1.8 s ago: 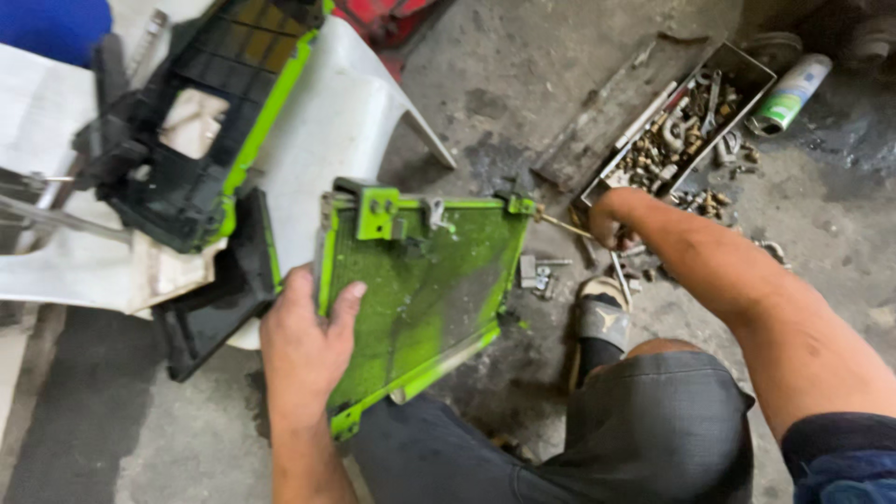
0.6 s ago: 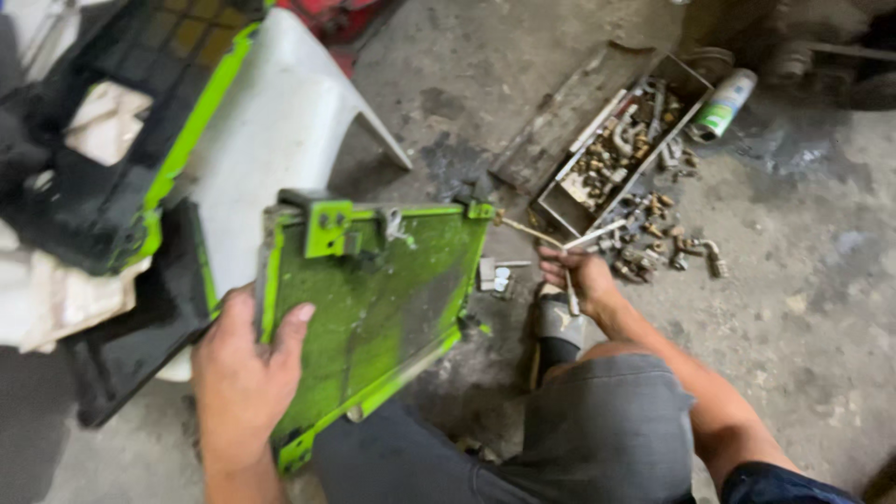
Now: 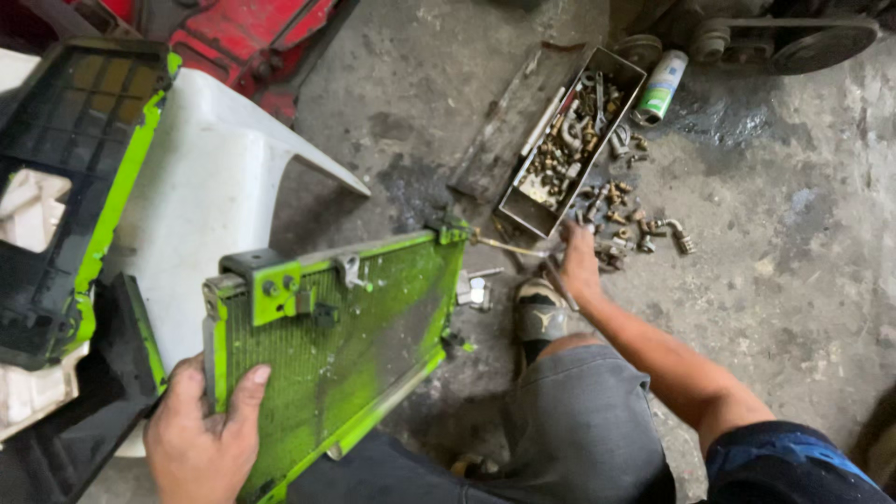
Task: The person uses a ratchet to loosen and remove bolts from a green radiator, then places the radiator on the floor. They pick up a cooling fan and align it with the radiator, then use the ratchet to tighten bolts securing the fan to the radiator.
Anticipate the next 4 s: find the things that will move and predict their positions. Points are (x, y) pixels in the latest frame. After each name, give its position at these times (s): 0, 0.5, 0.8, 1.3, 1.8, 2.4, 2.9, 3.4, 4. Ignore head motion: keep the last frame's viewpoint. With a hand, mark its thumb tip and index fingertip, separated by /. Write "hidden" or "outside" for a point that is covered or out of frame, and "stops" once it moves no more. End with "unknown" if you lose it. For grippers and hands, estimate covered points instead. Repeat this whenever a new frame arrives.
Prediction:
Y-shaped socket wrench: (546, 255) (550, 260) (545, 256) (539, 258) (534, 245) (542, 246) (537, 246) (540, 237) (542, 237)
left hand: (261, 371)/(222, 361) (260, 371)/(227, 352) (264, 369)/(226, 354) (260, 363)/(227, 349) (263, 358)/(227, 349) (264, 358)/(229, 350) (266, 357)/(231, 348) stops
right hand: (549, 260)/(555, 224) (561, 258)/(553, 259) (546, 252)/(542, 248) (552, 257)/(590, 223) (537, 242)/(532, 225) (527, 246)/(519, 228) (545, 241)/(539, 231) (547, 246)/(524, 241) (539, 221)/(544, 234)

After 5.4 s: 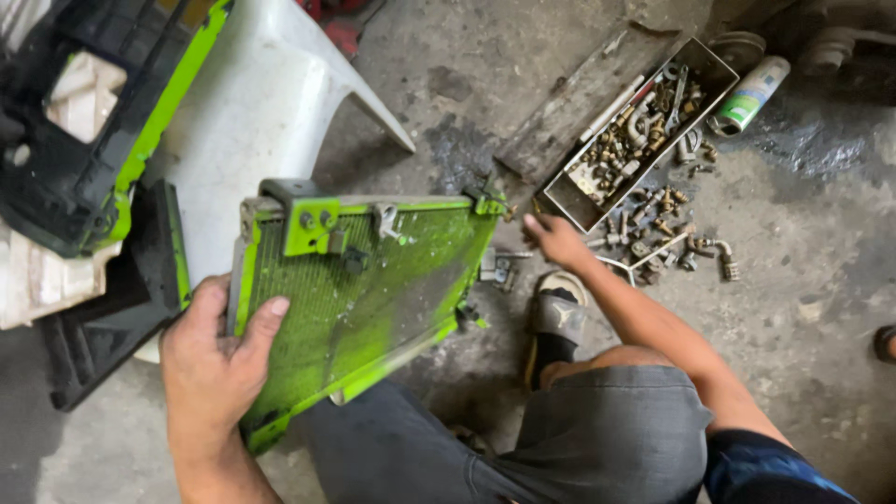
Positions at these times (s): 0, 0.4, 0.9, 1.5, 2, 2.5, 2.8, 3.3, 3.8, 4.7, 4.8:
right hand: (527, 219)/(528, 235) (505, 219)/(519, 218) (508, 216)/(514, 222) (506, 221)/(523, 219) (504, 214)/(513, 220) (499, 220)/(514, 216) (502, 216)/(509, 218) (504, 213)/(506, 221) stops

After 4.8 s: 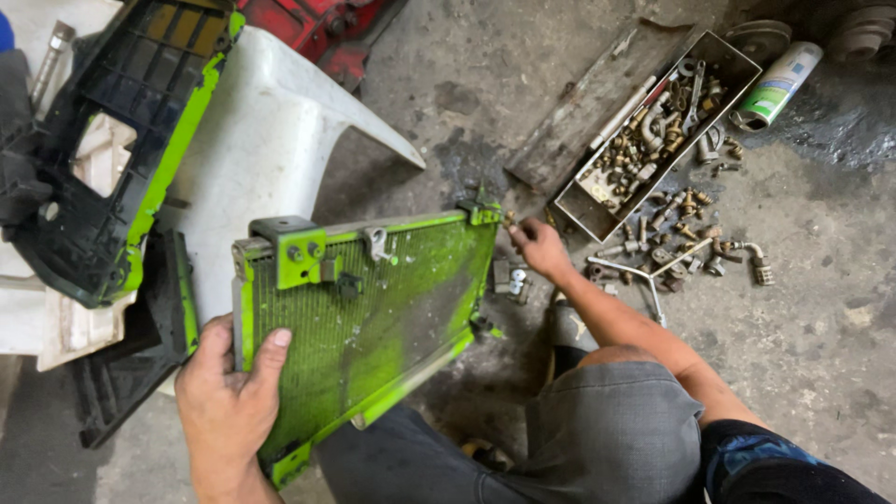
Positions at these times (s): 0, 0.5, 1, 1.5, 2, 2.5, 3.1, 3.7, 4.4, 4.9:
left hand: (280, 332)/(253, 319) (283, 332)/(253, 319) (283, 334)/(252, 320) (284, 333)/(252, 319) (284, 332)/(255, 320) (285, 332)/(255, 318) (288, 332)/(257, 319) (290, 329)/(262, 316) (294, 329)/(265, 314) (302, 312)/(272, 299)
right hand: (512, 226)/(516, 233) (514, 226)/(521, 224) (513, 228)/(522, 222) (515, 233)/(525, 228) (520, 232)/(517, 219) (535, 229)/(532, 236) (524, 227)/(527, 221) (519, 227)/(519, 222) (518, 216)/(527, 224) (529, 200)/(527, 223)

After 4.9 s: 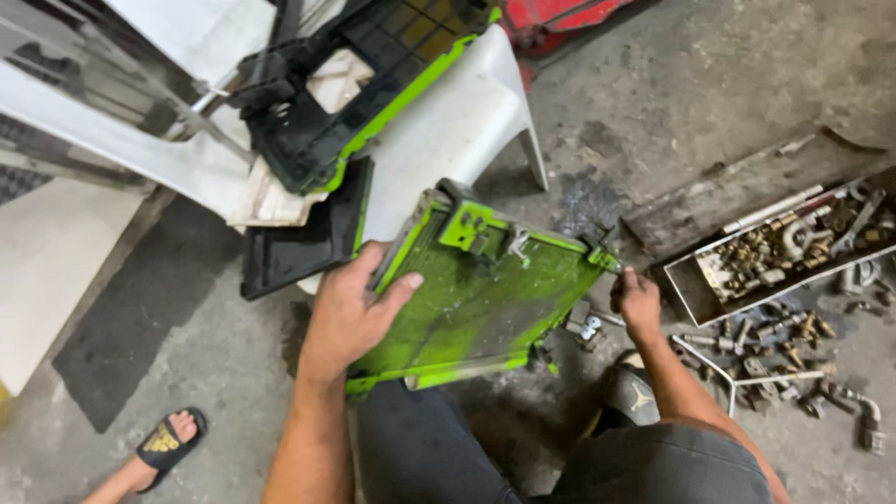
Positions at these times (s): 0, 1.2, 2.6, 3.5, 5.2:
green radiator: (473, 301) (475, 294) (464, 300) (610, 271) outside
left hand: (417, 277)/(396, 255) (413, 276)/(392, 261) (412, 290)/(398, 252) (636, 306)/(614, 286) outside
right hand: (629, 265)/(616, 286) (623, 261)/(611, 283) (617, 263)/(603, 287) (655, 498)/outside outside

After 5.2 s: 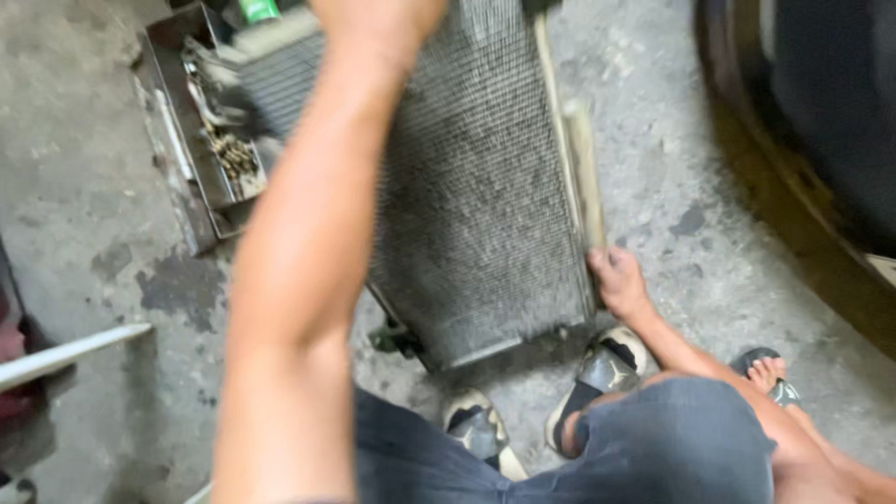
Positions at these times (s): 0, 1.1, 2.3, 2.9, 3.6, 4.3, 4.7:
green radiator: (455, 168) (496, 259) hidden hidden hidden (477, 244) (477, 244)
dark metal bracket: hidden hidden outside outside outside outside (707, 448)
left hand: outside/(399, 2) (475, 135)/(450, 148) (616, 305)/(615, 280) (699, 452)/(701, 426) outside outside/(754, 478) (655, 485)/(655, 422)
right hand: (591, 250)/(591, 257) (598, 307)/(597, 305) outside outside outside outside outside

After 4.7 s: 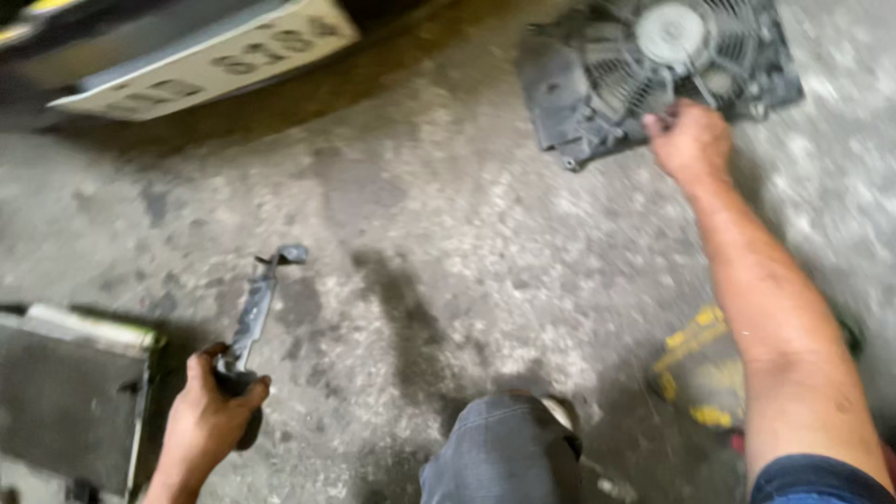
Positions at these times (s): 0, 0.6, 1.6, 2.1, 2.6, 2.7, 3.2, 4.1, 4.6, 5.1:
green radiator: (63, 406) (63, 406) (63, 406) (72, 360) (77, 360) (77, 360) (70, 362) (58, 369) (68, 367) (133, 339)
dark metal bracket: (252, 319) (191, 385) (237, 374) stops
black cooling fan: (665, 49) hidden (213, 323) stops
left hand: (265, 384)/(215, 349) (220, 432)/(169, 403) (98, 397)/(108, 394) (150, 401)/(152, 398) (151, 399)/(164, 399) (146, 396)/(170, 399) (136, 412)/(137, 407) outside outside outside

